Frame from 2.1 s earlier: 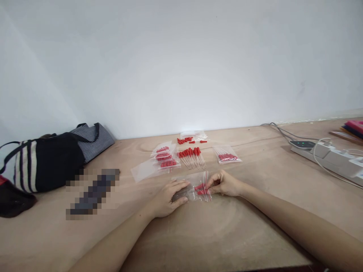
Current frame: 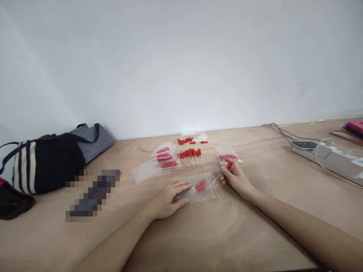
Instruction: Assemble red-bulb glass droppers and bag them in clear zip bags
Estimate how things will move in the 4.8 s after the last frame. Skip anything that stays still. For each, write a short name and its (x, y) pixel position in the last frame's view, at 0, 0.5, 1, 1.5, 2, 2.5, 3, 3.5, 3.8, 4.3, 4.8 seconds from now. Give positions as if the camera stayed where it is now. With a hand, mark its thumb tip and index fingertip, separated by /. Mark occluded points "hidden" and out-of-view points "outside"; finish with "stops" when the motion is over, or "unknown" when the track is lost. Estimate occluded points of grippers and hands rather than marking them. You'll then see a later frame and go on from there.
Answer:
red-bulb glass dropper: (223, 172) (207, 189) (198, 191) hidden hidden hidden hidden hidden hidden hidden hidden
red-bulb glass dropper: hidden hidden hidden (201, 157) (203, 152) (225, 170) (225, 177) (222, 179) (207, 187) (202, 184) (201, 191)
right hand: (221, 167)/(223, 160) (213, 190)/(214, 186) (207, 190)/(212, 187) (200, 154)/(204, 153) (203, 150)/(205, 149) (223, 166)/(227, 160) (226, 172)/(228, 170) (225, 173)/(227, 173) (214, 185)/(213, 182) (210, 184)/(209, 182) (213, 191)/(211, 190)

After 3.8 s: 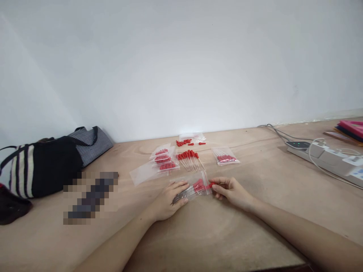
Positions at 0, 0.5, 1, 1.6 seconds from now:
red-bulb glass dropper: (205, 188) (200, 185) (198, 192) (198, 191)
right hand: (211, 186)/(210, 183) (207, 184)/(207, 183) (210, 191)/(208, 190) (207, 190)/(209, 191)

